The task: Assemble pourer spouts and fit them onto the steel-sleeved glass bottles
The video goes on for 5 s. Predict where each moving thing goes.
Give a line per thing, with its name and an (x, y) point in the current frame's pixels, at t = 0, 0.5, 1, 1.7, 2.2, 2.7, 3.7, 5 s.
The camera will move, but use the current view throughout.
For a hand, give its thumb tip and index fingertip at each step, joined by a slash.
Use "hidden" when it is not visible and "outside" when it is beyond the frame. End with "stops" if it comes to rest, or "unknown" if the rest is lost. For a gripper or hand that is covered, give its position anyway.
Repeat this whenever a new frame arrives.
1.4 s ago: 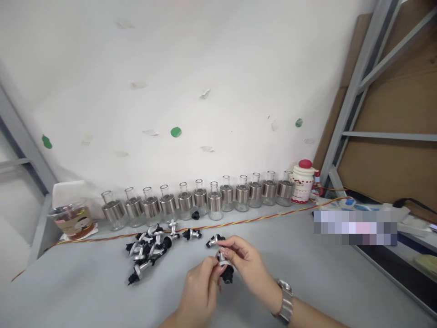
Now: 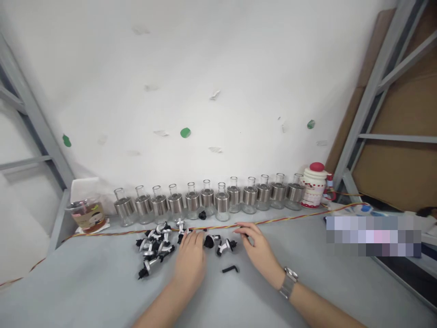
silver pourer spout body: (181, 227) (178, 226) (174, 225) (220, 244) (224, 243) (220, 242) (218, 243) (223, 247)
black ribbed rubber stopper: (203, 215) (203, 215) (202, 216) (233, 230) (224, 237) (225, 238) (224, 240) (227, 241)
left hand: (196, 248)/(205, 233) (181, 229)/(183, 215) (180, 230)/(182, 228) (223, 251)/(222, 239) (225, 253)/(219, 232) (222, 250)/(215, 229) (217, 249)/(214, 228) (222, 252)/(222, 241)
right hand: (244, 234)/(234, 232) (208, 225)/(202, 224) (205, 219)/(201, 217) (238, 232)/(233, 225) (233, 240)/(225, 231) (233, 243)/(224, 237) (241, 265)/(220, 240) (235, 256)/(229, 239)

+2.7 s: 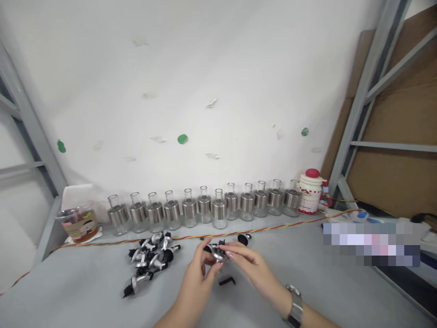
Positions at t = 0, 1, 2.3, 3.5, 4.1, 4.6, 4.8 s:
silver pourer spout body: (216, 252) (215, 254) (220, 258) (224, 270) (226, 283) (225, 285) (225, 279)
black ribbed rubber stopper: (221, 248) (220, 251) (224, 251) (223, 260) (227, 269) (227, 270) (225, 263)
left hand: (218, 261)/(212, 238) (213, 260)/(211, 237) (219, 263)/(219, 251) (221, 273)/(220, 263) (223, 280)/(221, 279) (223, 279)/(221, 284) (227, 278)/(223, 273)
right hand: (230, 253)/(220, 247) (239, 277)/(217, 250) (232, 268)/(226, 249) (232, 269)/(224, 264) (230, 278)/(232, 278) (230, 281)/(234, 290) (231, 274)/(236, 283)

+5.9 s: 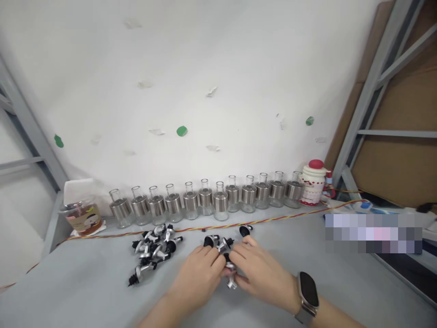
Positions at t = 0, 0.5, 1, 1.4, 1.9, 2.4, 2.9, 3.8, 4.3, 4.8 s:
silver pourer spout body: (231, 275) (229, 271) (229, 265) (229, 270) (229, 266) (230, 279) (228, 263) (230, 271) (230, 278) (227, 254)
black ribbed rubber stopper: (228, 260) (228, 256) (227, 252) (230, 258) (229, 255) (231, 263) (227, 255) (230, 258) (230, 261) (232, 242)
left hand: (226, 268)/(221, 271) (228, 269)/(224, 269) (221, 262)/(223, 269) (229, 270)/(227, 264) (226, 266)/(224, 255) (225, 272)/(224, 280) (229, 271)/(227, 250) (224, 267)/(225, 269) (223, 275)/(225, 279) (223, 255)/(224, 255)
right hand: (235, 266)/(237, 269) (235, 266)/(241, 278) (234, 264)/(237, 269) (234, 265)/(239, 273) (237, 259)/(237, 266) (238, 274)/(240, 284) (237, 257)/(231, 258) (234, 265)/(237, 265) (237, 274)/(237, 282) (236, 253)/(240, 262)

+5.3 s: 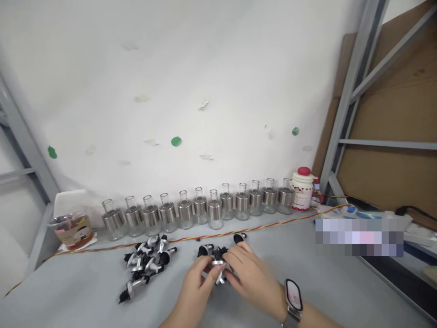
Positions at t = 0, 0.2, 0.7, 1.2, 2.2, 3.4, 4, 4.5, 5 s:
silver pourer spout body: (218, 267) (216, 262) (219, 263) (223, 267) (228, 275) (221, 276) (220, 264) (185, 243) (178, 242)
black ribbed rubber stopper: (218, 255) (215, 250) (223, 263) (230, 265) (235, 273) (226, 271) (225, 264) (191, 238) (182, 236)
left hand: (220, 264)/(220, 265) (220, 261)/(218, 255) (214, 270)/(222, 248) (223, 280)/(226, 269) (225, 285)/(225, 276) (215, 283)/(221, 289) (220, 263)/(224, 281) (183, 239)/(190, 257) (176, 237)/(184, 249)
right hand: (226, 268)/(224, 268) (229, 264)/(220, 259) (226, 255)/(229, 269) (225, 245)/(230, 267) (226, 246)/(236, 281) (225, 262)/(222, 281) (227, 256)/(223, 270) (220, 260)/(216, 253) (199, 239)/(198, 234)

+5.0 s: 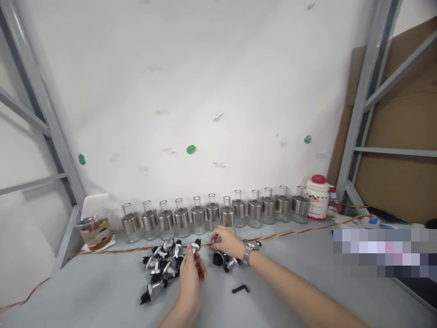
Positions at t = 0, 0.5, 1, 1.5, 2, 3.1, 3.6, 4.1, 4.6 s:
silver pourer spout body: (194, 248) (189, 240) (196, 254) (230, 270) (234, 276) (221, 264) (227, 269) (222, 264) (224, 263)
black ribbed rubber stopper: (198, 242) (193, 234) (201, 255) hidden hidden hidden (229, 278) hidden hidden
black L-shaped lever: (240, 288) (240, 288) (240, 288) (240, 288) hidden (240, 283) (253, 260) (239, 268) (242, 258)
small black cap: (211, 244) (211, 243) (224, 237) (241, 252) (236, 265) hidden hidden hidden hidden
left hand: (193, 243)/(200, 255) (188, 239)/(194, 244) (196, 240)/(196, 246) (236, 276)/(235, 255) (233, 285)/(232, 253) (222, 258)/(221, 254) (228, 259)/(230, 264) (225, 257)/(224, 262) (227, 260)/(224, 252)
right hand: (213, 246)/(212, 241) (216, 245)/(210, 245) (227, 238)/(224, 240) (245, 248)/(240, 236) (238, 265)/(234, 241) (244, 287)/(243, 285) (244, 246)/(243, 259) (241, 262)/(242, 262) (241, 260)/(246, 261)

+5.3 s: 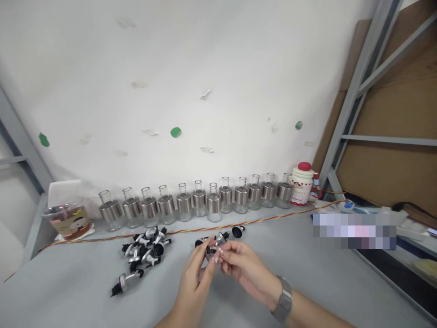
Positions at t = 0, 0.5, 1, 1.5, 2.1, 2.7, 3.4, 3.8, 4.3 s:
left hand: (213, 258)/(214, 240) (209, 252)/(217, 246) (209, 253)/(217, 245) (211, 251)/(218, 245) (212, 251)/(220, 247) (210, 251)/(220, 249) (213, 252)/(220, 250) (210, 251)/(219, 245) (211, 252)/(221, 246)
right hand: (222, 252)/(223, 254) (220, 252)/(224, 260) stops

